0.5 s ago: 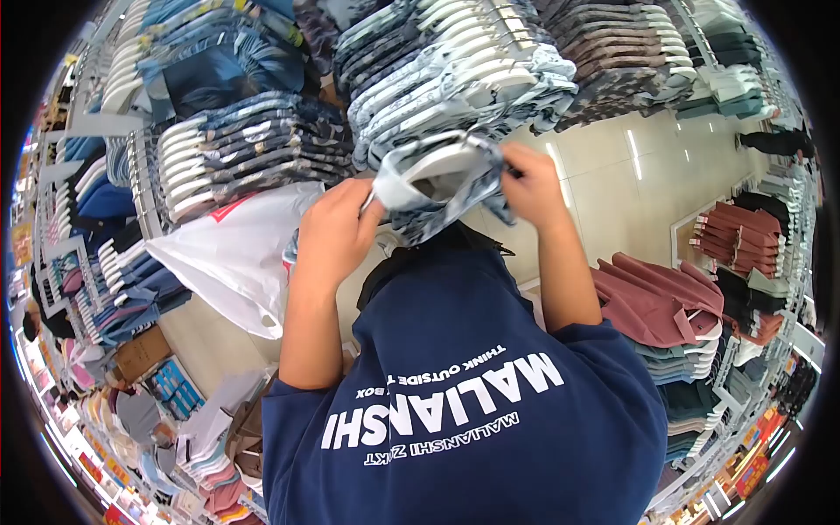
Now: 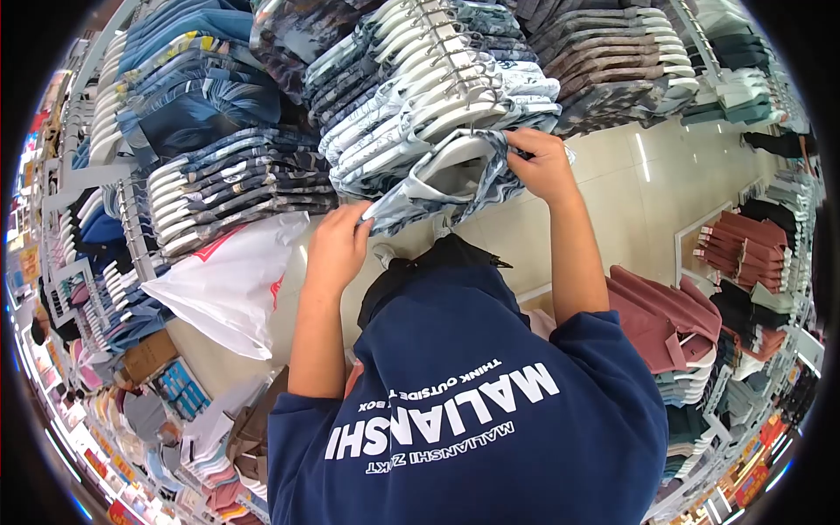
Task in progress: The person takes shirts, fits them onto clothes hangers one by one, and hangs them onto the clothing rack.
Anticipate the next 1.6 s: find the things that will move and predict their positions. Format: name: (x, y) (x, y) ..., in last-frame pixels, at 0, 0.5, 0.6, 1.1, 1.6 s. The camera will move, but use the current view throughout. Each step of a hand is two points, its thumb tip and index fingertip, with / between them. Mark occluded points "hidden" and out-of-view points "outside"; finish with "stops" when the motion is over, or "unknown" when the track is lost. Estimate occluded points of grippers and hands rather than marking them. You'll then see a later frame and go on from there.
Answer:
blue patterned shirt on white hanger: (449, 180) (440, 166) (441, 164) (476, 161) (476, 161)
left hand: (370, 223)/(369, 208) (341, 212)/(336, 209) (338, 221)/(334, 220) (334, 281)/(329, 274) (322, 372)/(325, 366)
right hand: (508, 154)/(502, 133) (512, 140)/(514, 125) (518, 141)/(523, 129) (492, 168)/(527, 145) (302, 326)/(303, 297)

